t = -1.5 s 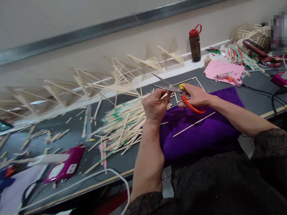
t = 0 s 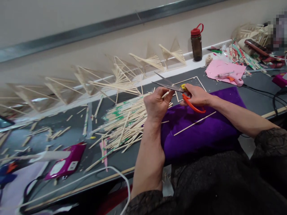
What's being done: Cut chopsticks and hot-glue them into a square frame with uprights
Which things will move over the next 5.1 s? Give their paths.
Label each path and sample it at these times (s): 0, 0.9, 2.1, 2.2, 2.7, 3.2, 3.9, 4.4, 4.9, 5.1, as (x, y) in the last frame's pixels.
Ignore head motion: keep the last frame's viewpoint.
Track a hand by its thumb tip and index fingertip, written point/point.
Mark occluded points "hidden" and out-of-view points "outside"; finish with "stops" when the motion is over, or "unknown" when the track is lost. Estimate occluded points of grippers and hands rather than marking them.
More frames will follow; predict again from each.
left hand: (174, 90)/(170, 92) (172, 91)/(172, 97) (170, 88)/(168, 90) (169, 88)/(169, 89) (170, 89)/(168, 91) (167, 89)/(166, 93) (167, 89)/(166, 89) (170, 90)/(171, 92) stops
right hand: (181, 104)/(184, 94) (182, 105)/(184, 96) (180, 105)/(183, 94) (180, 106)/(183, 94) (180, 105)/(183, 96) (180, 109)/(178, 94) (179, 110)/(177, 92) (179, 106)/(180, 95) (183, 103)/(183, 96) (183, 103)/(183, 96)

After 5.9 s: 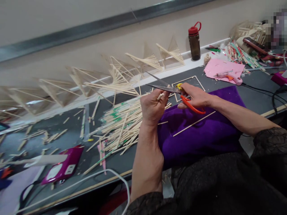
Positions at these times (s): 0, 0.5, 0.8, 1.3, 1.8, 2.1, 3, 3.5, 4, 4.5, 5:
scissors with orange and yellow handles: (177, 91) (177, 88) (183, 81) (192, 70) (204, 59) (201, 60) (198, 63) (195, 65) (194, 65) (197, 66) (199, 65)
small bunch of wooden chopsticks: (161, 96) (161, 94) (158, 94) (125, 73) (172, 71) (174, 72) (194, 108) (194, 109) (195, 120) (166, 81) (163, 64)
single wooden chopstick: hidden hidden hidden hidden hidden hidden hidden (198, 111) (190, 116) stops
left hand: (169, 90)/(169, 98) (168, 89)/(169, 93) (165, 88)/(168, 89) (91, 42)/(117, 52) (166, 49)/(177, 61) (186, 60)/(189, 74) (196, 110)/(196, 111) (194, 109)/(195, 109) (197, 121)/(194, 121) (172, 78)/(175, 85) (162, 50)/(171, 65)
right hand: (179, 107)/(180, 95) (181, 98)/(184, 95) (182, 91)/(188, 89) (184, 79)/(194, 82) (196, 61)/(200, 73) (193, 61)/(200, 72) (189, 68)/(196, 75) (190, 70)/(195, 77) (188, 72)/(194, 78) (189, 70)/(197, 78) (191, 70)/(199, 77)

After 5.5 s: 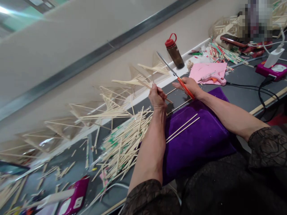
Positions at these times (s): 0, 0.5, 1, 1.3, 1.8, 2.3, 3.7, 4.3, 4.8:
scissors with orange and yellow handles: (177, 77) (179, 75) (163, 86) (161, 88) (162, 86) (161, 91) (165, 102) (163, 105) (164, 106)
small bunch of wooden chopsticks: (152, 87) (160, 96) (145, 110) (160, 109) (160, 112) (162, 111) (145, 110) (149, 111) (152, 109)
left hand: (150, 80)/(158, 91) (163, 85)/(162, 97) (153, 110)/(154, 123) (161, 112)/(161, 124) (164, 111)/(163, 122) (164, 110)/(167, 111) (144, 109)/(147, 110) (146, 110)/(149, 111) (149, 110)/(153, 112)
right hand: (170, 84)/(182, 87) (169, 80)/(181, 85) (162, 105)/(167, 100) (155, 109)/(160, 102) (156, 105)/(163, 104) (157, 111)/(163, 108) (169, 115)/(169, 106) (166, 118)/(169, 109) (168, 116)/(170, 111)

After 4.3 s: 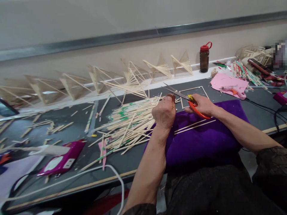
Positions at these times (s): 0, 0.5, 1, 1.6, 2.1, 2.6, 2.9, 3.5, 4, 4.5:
small bunch of wooden chopsticks: (173, 99) (177, 98) (176, 99) (168, 95) (172, 102) stops
left hand: (173, 97)/(172, 99) (175, 98)/(175, 101) (175, 98)/(174, 100) (167, 95)/(170, 96) (174, 101)/(173, 101) (177, 99)/(175, 100) stops
right hand: (186, 110)/(190, 104) (189, 109)/(191, 106) (191, 109)/(192, 105) (191, 107)/(193, 104) (189, 108)/(192, 105) (188, 111)/(190, 100) (188, 111)/(190, 100) (187, 111)/(190, 101) (191, 109)/(190, 104) (190, 108)/(190, 103)

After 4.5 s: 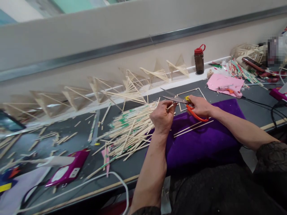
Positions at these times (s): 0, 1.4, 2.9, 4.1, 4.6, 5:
right hand: (188, 110)/(187, 106) (185, 114)/(187, 108) (184, 116)/(185, 105) (184, 115)/(186, 105) (185, 116)/(186, 107) (187, 114)/(186, 107)

